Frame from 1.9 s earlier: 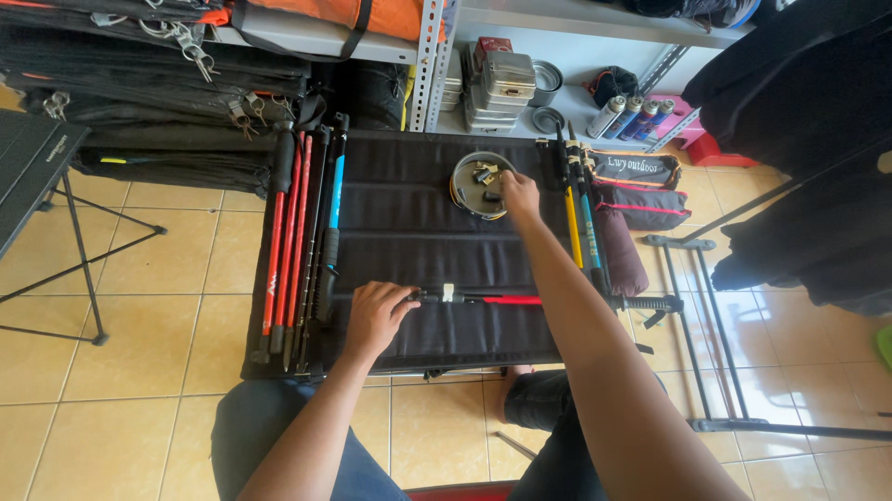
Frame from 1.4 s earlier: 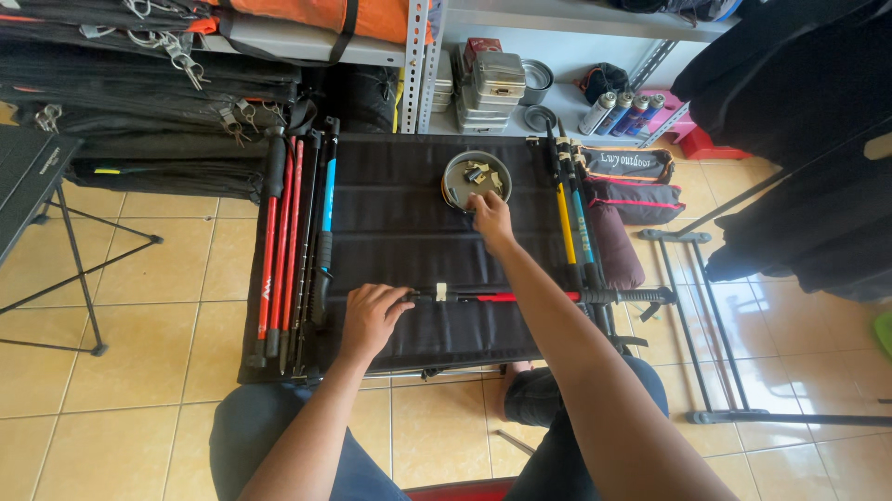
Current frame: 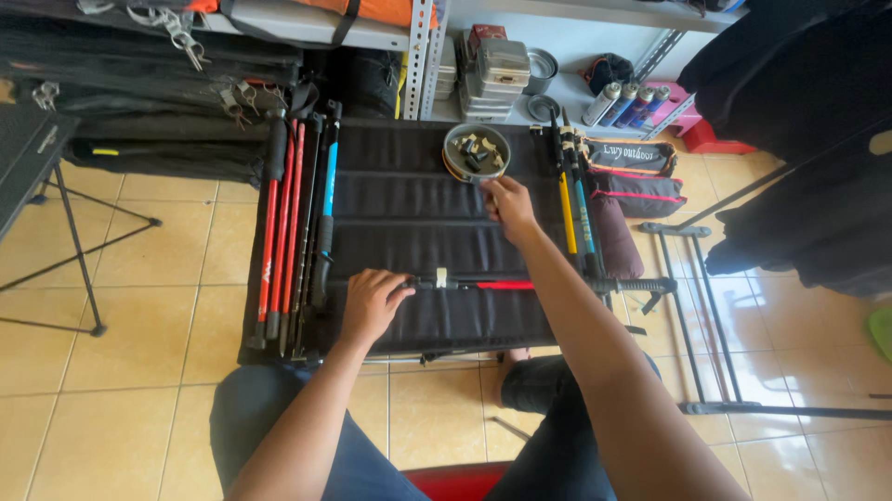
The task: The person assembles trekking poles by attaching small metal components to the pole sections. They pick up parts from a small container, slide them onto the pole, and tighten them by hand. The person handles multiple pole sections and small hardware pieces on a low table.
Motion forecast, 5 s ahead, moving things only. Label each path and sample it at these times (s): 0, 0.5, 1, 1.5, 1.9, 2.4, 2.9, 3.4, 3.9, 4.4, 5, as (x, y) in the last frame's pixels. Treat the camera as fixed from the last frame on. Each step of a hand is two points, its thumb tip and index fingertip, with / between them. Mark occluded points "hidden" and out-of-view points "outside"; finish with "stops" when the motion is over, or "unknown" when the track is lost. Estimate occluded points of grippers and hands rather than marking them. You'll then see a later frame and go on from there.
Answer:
white clamp lever with bolt: hidden (436, 296) (435, 293) (435, 290) (434, 287) (426, 299) (424, 296) (421, 293) (414, 299) (416, 302) (416, 294)
right hand: (484, 181)/(485, 186) (432, 286)/(431, 287) (421, 270)/(427, 266) (429, 251)/(429, 249) (432, 292)/(425, 284) (419, 299)/(420, 294) (412, 306)/(411, 303) (418, 301)/(418, 286) (422, 301)/(421, 301) (419, 310)/(421, 310) (422, 297)/(425, 280)

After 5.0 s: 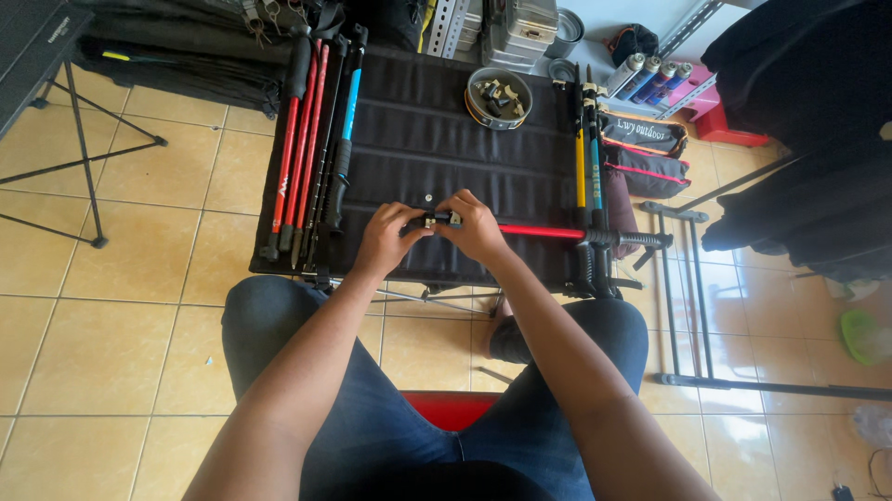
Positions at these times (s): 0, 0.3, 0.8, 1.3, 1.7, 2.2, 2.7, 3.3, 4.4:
right hand: (434, 227)/(439, 210) (436, 217)/(434, 200) (424, 202)/(425, 198) (431, 210)/(429, 201) (427, 209)/(428, 204) (425, 211)/(425, 202) (425, 206)/(427, 208) (427, 203)/(425, 205) (425, 200)/(424, 201)

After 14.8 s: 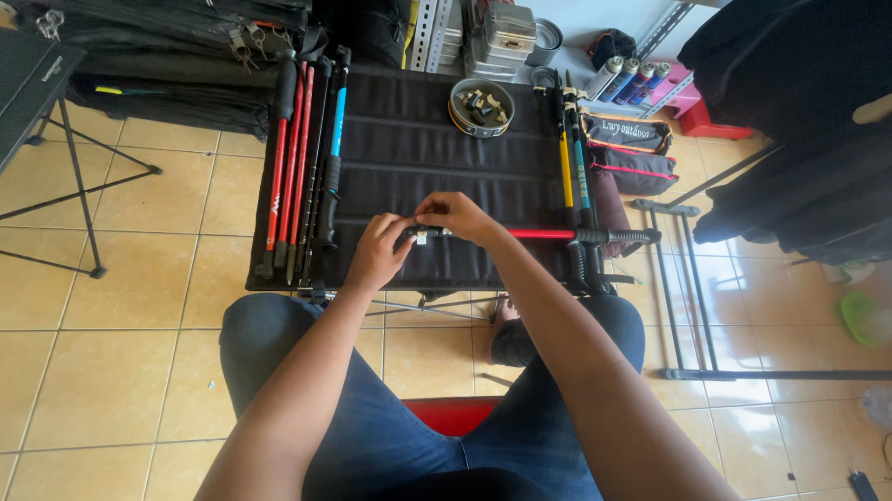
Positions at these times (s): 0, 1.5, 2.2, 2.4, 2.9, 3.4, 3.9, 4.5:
white clamp lever with bolt: (421, 238) (420, 233) (421, 243) (422, 240) (420, 233) (412, 230) (404, 228) (403, 227)
right hand: (415, 221)/(414, 215) (417, 243)/(420, 223) (419, 258)/(423, 234) (418, 254)/(424, 234) (417, 240)/(422, 231) (418, 229)/(426, 233) (458, 241)/(457, 226) (533, 243)/(533, 234)

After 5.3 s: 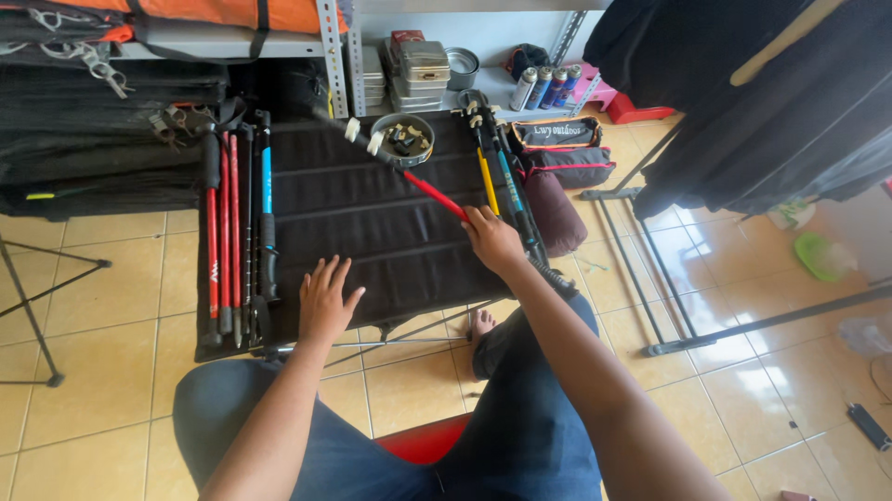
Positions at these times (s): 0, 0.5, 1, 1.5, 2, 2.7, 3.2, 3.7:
red and black trekking pole with white clamps: (432, 192) (472, 172) (463, 179) (472, 182) (469, 194) (469, 194) (469, 195) (481, 194)
white clamp lever with bolt: (351, 129) (467, 82) (451, 107) (463, 100) hidden hidden hidden hidden
right hand: (461, 224)/(462, 211) (467, 190)/(474, 176) (462, 197)/(468, 183) (469, 201)/(478, 189) (493, 242)/(506, 227) (504, 240)/(517, 226) (461, 254)/(477, 234) (482, 249)/(493, 222)

